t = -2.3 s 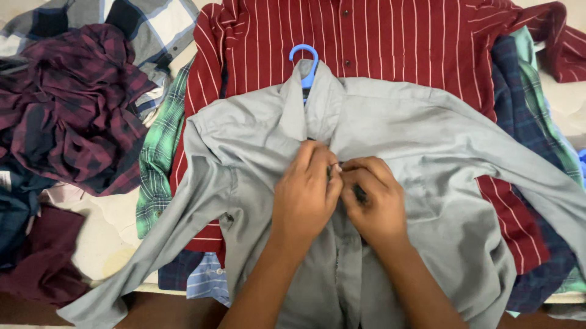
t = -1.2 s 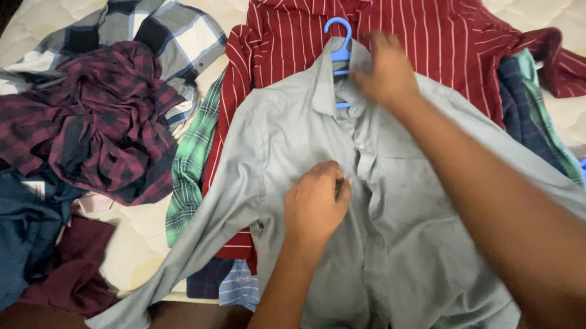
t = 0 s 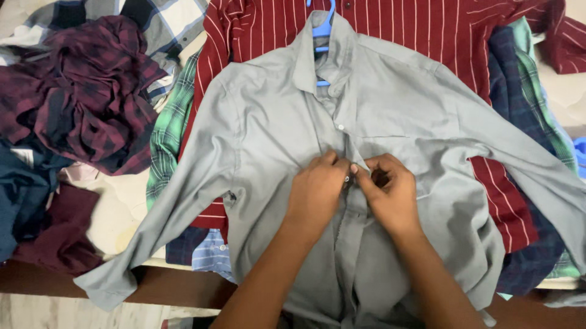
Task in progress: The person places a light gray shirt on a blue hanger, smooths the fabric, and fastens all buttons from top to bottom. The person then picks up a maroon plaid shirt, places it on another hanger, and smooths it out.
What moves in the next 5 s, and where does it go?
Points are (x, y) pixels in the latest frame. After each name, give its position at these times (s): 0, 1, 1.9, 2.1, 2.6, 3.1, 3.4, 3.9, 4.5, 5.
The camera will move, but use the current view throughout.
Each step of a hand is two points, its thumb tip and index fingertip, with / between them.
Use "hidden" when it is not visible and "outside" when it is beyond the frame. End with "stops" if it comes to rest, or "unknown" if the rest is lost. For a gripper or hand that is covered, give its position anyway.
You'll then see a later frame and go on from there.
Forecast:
left hand: (341, 175)/(343, 171) (341, 168)/(336, 164) (283, 121)/(271, 107) (324, 151)/(318, 129) (344, 170)/(340, 168) (337, 164)/(335, 160) (338, 165)/(338, 160) (339, 177)/(342, 166) (341, 175)/(341, 166) (338, 174)/(337, 171)
right hand: (356, 166)/(361, 170) (350, 169)/(357, 163) (358, 157)/(358, 158) (358, 155)/(357, 156) (350, 165)/(355, 164) (345, 167)/(352, 162) (348, 169)/(356, 163) (351, 169)/(359, 165) (351, 172)/(357, 168) (352, 176)/(356, 169)

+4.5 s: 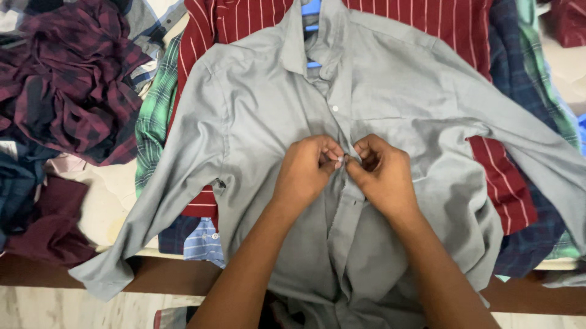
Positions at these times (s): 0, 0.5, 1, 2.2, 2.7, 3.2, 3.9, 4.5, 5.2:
right hand: (350, 160)/(356, 155) (351, 164)/(355, 157) (348, 162)/(352, 158) (358, 154)/(358, 151) (360, 154)/(362, 152) (358, 161)/(361, 156) stops

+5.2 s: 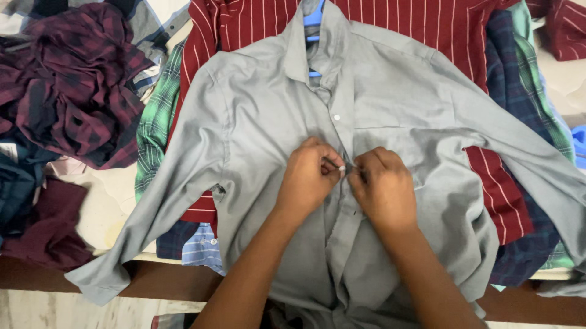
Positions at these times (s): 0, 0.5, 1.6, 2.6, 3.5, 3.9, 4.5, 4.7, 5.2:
left hand: (341, 171)/(340, 163) (350, 173)/(344, 163) (347, 171)/(347, 163) (345, 169)/(346, 165) (347, 170)/(363, 141) (342, 164)/(347, 156) stops

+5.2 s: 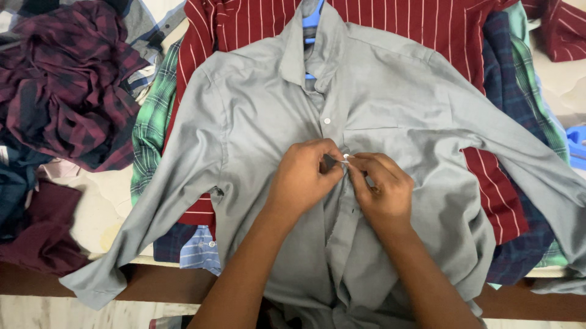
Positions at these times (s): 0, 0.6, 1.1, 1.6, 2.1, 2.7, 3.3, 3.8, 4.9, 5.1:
left hand: (342, 167)/(338, 158) (340, 166)/(339, 157) (339, 167)/(339, 158) (338, 167)/(340, 157) (341, 165)/(344, 155) (342, 182)/(343, 165) (340, 178)/(340, 162) (334, 172)/(333, 167) stops
right hand: (351, 163)/(354, 159) (350, 165)/(352, 160) (349, 167)/(352, 159) (349, 165)/(352, 159) (351, 163)/(355, 158) (349, 173)/(351, 165) (350, 176)/(352, 170) stops

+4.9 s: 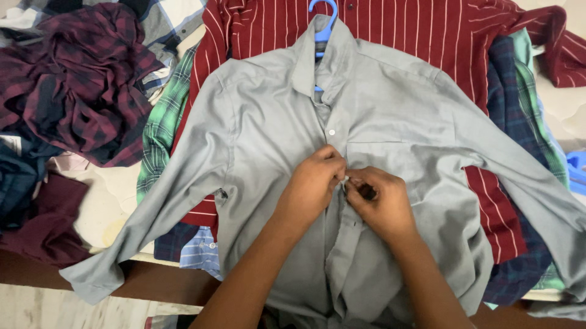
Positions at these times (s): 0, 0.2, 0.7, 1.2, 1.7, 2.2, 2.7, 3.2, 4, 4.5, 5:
light gray shirt: (342, 182) (343, 182) (344, 184) (366, 180) (358, 175) (359, 187) (359, 185) (349, 185) stops
left hand: (338, 178)/(340, 174) (337, 179)/(340, 174) (337, 187)/(333, 170) (324, 225)/(318, 216) (347, 225)/(349, 211) (359, 231)/(349, 223) (360, 227)/(356, 217) (360, 233)/(358, 221) (351, 228)/(345, 220) (356, 225)/(351, 215) (358, 226)/(353, 217)
right hand: (349, 189)/(348, 174) (349, 187)/(349, 173) (356, 188)/(361, 191) (396, 207)/(411, 184) (383, 208)/(378, 203) (393, 218)/(390, 212) (374, 226)/(379, 222) (359, 223)/(365, 219) (361, 215)/(370, 214) (367, 215)/(365, 209) (363, 217)/(362, 209)

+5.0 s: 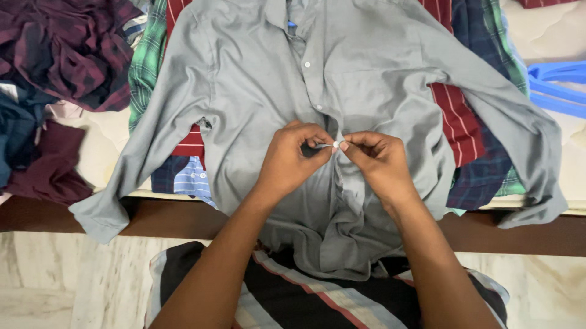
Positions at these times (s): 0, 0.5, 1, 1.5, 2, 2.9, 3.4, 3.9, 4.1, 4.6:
left hand: (336, 151)/(331, 143) (333, 150)/(328, 144) (334, 150)/(336, 142) (333, 148)/(347, 123) (334, 145)/(336, 136) (335, 139)/(341, 131) (335, 135)/(338, 131) (336, 140)/(335, 135) (337, 140)/(336, 134) (341, 171)/(335, 163)
right hand: (343, 146)/(342, 141) (341, 150)/(340, 143) (341, 147)/(343, 140) (342, 150)/(345, 139) (344, 145)/(347, 137) (345, 144)/(344, 138) (343, 144)/(343, 139) (344, 146)/(345, 143) (346, 148)/(346, 142) (361, 147)/(363, 132)

